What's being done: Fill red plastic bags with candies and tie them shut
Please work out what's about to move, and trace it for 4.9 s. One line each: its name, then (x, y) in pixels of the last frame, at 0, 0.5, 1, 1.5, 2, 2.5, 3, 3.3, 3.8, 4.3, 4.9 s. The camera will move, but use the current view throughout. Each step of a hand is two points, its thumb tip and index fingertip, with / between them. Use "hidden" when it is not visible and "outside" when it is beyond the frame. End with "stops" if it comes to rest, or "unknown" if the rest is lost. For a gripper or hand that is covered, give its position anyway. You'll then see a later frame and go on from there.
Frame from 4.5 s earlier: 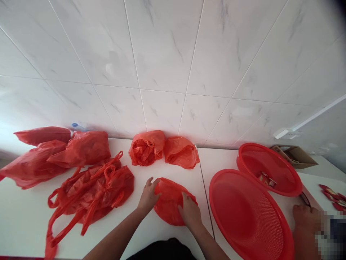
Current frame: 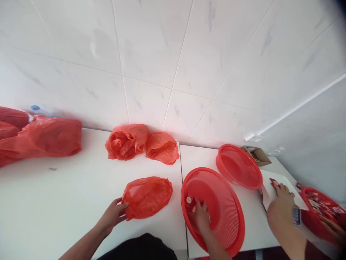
red plastic bag: (147, 197) (149, 197) (148, 197) (152, 195) (153, 195) (147, 195) (147, 193) (148, 190) (143, 201) (148, 208) (145, 205)
handful of red and gold wrapped candies: (201, 209) (207, 202) (164, 193) (147, 187) (147, 187) (147, 187) (145, 188) (144, 188) (142, 191) (130, 204) hidden
small wrapped candy: hidden hidden (204, 203) (203, 192) (183, 190) (159, 187) (152, 194) (150, 196) (146, 201) hidden hidden
left hand: (130, 201)/(127, 198) (131, 203)/(126, 192) (133, 203)/(130, 191) (135, 199)/(133, 187) (134, 199)/(131, 188) (133, 197)/(130, 185) (126, 191)/(126, 179) (122, 180)/(125, 172) (111, 193)/(116, 186) (114, 198)/(121, 179) (96, 226)/(111, 186)

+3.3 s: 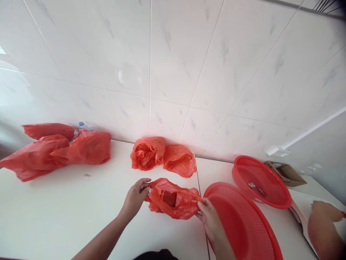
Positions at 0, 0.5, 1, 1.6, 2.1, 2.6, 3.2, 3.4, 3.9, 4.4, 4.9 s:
red plastic bag: (172, 200) (167, 211) (177, 217) (170, 215) (173, 218) (170, 219) (170, 219) (170, 224) (168, 229) (164, 231) (166, 232)
handful of red and gold wrapped candies: (168, 198) (165, 202) (160, 212) hidden hidden hidden hidden hidden hidden hidden hidden
left hand: (149, 188)/(151, 181) (140, 199)/(144, 194) (150, 202)/(153, 186) (129, 230)/(139, 194) (165, 198)/(169, 201) (158, 191)/(155, 203) (161, 196)/(160, 203) (166, 199)/(165, 202) (174, 216)/(175, 207) (166, 206)/(168, 206) (163, 212)/(168, 211)
right hand: (199, 201)/(200, 205) (185, 224)/(186, 224) (206, 218)/(209, 225) (201, 231)/(211, 208) (198, 196)/(195, 201) (201, 204)/(189, 198) (186, 199)/(173, 210) (177, 203)/(173, 197) (170, 203)/(172, 210) (169, 214)/(167, 203) (177, 208)/(173, 206)

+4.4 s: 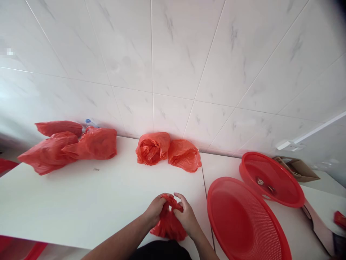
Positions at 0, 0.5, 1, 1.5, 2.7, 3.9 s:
red plastic bag: (170, 222) (172, 223) (172, 217) (160, 213) (104, 182) (104, 182)
crumpled red plastic bag: (184, 155) (184, 155) (184, 155) (184, 155) (184, 151) (185, 164)
left hand: (172, 199)/(173, 199) (169, 205)/(174, 204) (151, 216)/(157, 200) (150, 206)/(160, 202) (152, 223)/(150, 194) (166, 186)/(165, 190)
right hand: (175, 208)/(172, 197) (182, 202)/(178, 199) (193, 210)/(194, 203) (191, 228)/(191, 224) (183, 154)/(182, 150) (207, 203)/(210, 201)

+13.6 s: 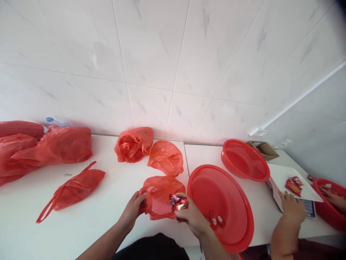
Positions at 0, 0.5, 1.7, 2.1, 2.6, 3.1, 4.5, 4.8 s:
red plastic bag: (162, 196) (160, 201) (164, 201) (164, 201) (164, 199) (161, 196) (158, 201) (156, 218)
handful of red wrapped candies: (178, 203) (165, 208) (163, 199) (163, 199) (162, 199) (161, 198) hidden hidden
few small wrapped candies: (216, 221) (216, 221) hidden (209, 208) (161, 202) (149, 194) hidden hidden
left hand: (148, 192)/(147, 197) (146, 192)/(146, 198) (148, 192)/(148, 196) (148, 193)/(148, 193) (151, 194)/(149, 195) (140, 188)/(141, 186) (144, 188)/(150, 195) (147, 190)/(153, 194)
right hand: (179, 213)/(176, 195) (164, 219)/(161, 200) unknown

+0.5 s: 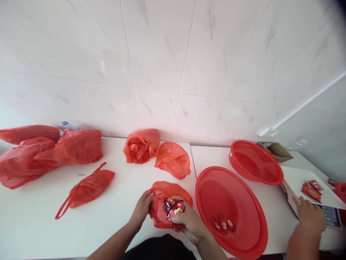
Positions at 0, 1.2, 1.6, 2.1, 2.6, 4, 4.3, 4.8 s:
red plastic bag: (169, 202) (172, 202) (172, 202) (173, 200) (169, 197) (167, 202) (165, 218) (163, 217)
handful of red wrapped candies: (174, 209) (171, 200) (171, 200) (170, 200) (169, 200) hidden hidden hidden
few small wrapped candies: (223, 225) hidden (219, 211) (170, 202) (158, 195) hidden hidden hidden
left hand: (155, 193)/(155, 198) (157, 193)/(156, 197) (157, 193)/(156, 194) (159, 195)/(158, 196) (149, 189)/(149, 187) (153, 188)/(159, 196) (156, 190)/(161, 195) (166, 196)/(167, 201)

